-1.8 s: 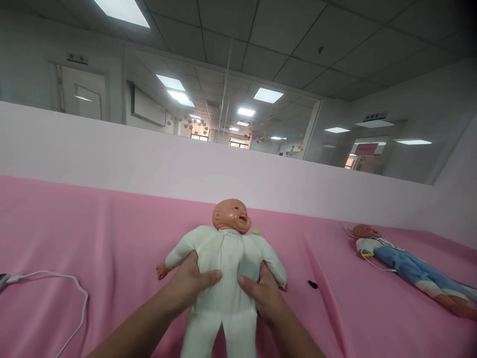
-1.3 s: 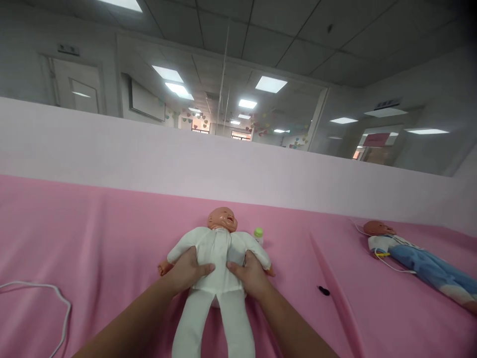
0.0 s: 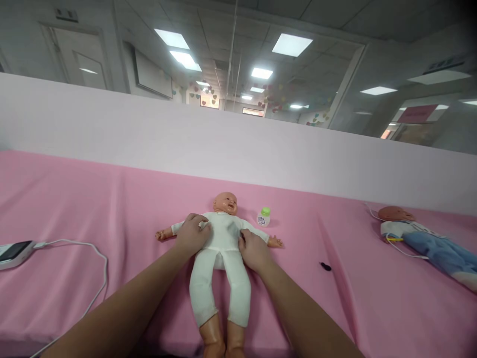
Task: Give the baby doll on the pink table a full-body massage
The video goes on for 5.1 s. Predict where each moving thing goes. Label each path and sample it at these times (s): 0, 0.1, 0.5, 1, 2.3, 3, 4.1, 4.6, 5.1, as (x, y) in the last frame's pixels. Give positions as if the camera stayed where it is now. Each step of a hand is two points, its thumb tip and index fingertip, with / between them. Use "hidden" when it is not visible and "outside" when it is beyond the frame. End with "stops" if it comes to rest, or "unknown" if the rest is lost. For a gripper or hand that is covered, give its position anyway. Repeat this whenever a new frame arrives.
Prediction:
left hand: (207, 226)/(207, 223) (207, 223)/(207, 221) (217, 199)/(215, 196) (217, 196)/(218, 194) (220, 198)/(220, 194) (223, 198)/(220, 194) (222, 198)/(221, 194) (226, 199)/(221, 195) (220, 200)/(221, 195)
right hand: (242, 240)/(240, 236) (242, 239)/(240, 236) (240, 206)/(243, 201) (233, 198)/(231, 196) (233, 199)/(233, 196) (229, 199)/(233, 196) (235, 199)/(235, 195) (229, 201)/(234, 195) (235, 202)/(235, 196)

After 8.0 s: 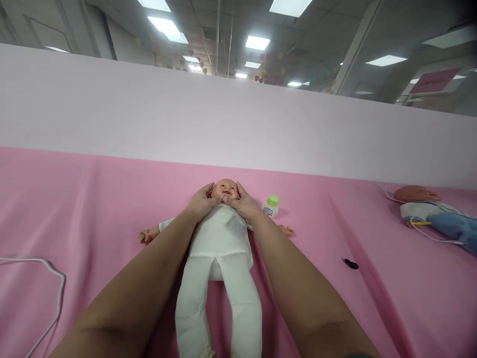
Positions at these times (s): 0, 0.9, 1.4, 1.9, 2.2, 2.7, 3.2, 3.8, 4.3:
right hand: (224, 197)/(239, 183) (229, 192)/(235, 182) (227, 196)/(235, 182) (226, 195)/(236, 182) (224, 198)/(237, 182) (232, 189)/(236, 182) (226, 198)/(237, 183) (224, 196)/(237, 182) (230, 195)/(235, 182)

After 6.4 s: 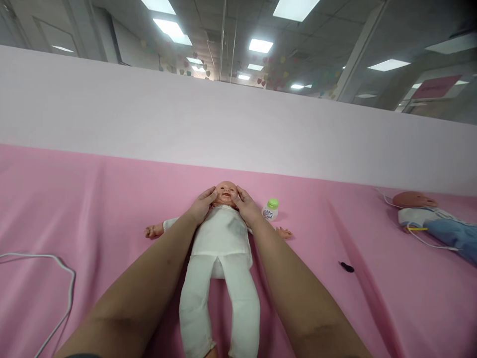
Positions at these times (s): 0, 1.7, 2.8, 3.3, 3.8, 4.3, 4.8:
left hand: (219, 191)/(221, 188) (266, 196)/(273, 206) (198, 201)/(222, 200) (187, 199)/(213, 200) (190, 201)/(219, 202) (206, 201)/(234, 203) (216, 233)/(224, 221)
right hand: (232, 194)/(236, 187) (270, 216)/(268, 198) (197, 278)/(197, 230) (191, 283)/(198, 229) (202, 267)/(208, 222) (202, 257)/(211, 214) (228, 246)/(227, 220)

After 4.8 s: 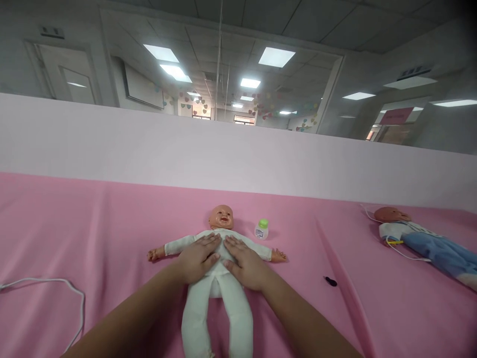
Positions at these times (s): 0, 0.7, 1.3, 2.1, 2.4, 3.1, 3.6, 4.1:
left hand: (213, 251)/(220, 240) (222, 259)/(224, 239) (212, 254)/(216, 238) (224, 287)/(236, 267) (220, 250)/(225, 238) (208, 246)/(211, 234) (206, 245)/(209, 234) (212, 304)/(229, 272)
right hand: (224, 263)/(223, 239) (221, 263)/(224, 237) (218, 268)/(217, 242) (231, 278)/(235, 237) (231, 277)/(235, 238) (212, 287)/(209, 259) (231, 250)/(234, 233) (230, 249)/(233, 233)

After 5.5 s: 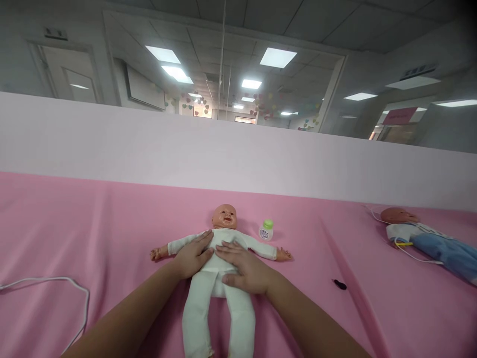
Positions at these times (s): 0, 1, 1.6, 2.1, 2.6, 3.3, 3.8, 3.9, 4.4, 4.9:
left hand: (214, 249)/(213, 234) (231, 265)/(234, 248) unknown
right hand: (219, 284)/(213, 251) (233, 265)/(236, 234) (231, 267)/(226, 245) (224, 265)/(221, 244) (240, 245)/(240, 235) (239, 248)/(241, 235) (242, 248)/(242, 241) (247, 248)/(247, 243) (285, 260)/(280, 254) (283, 256)/(278, 250)

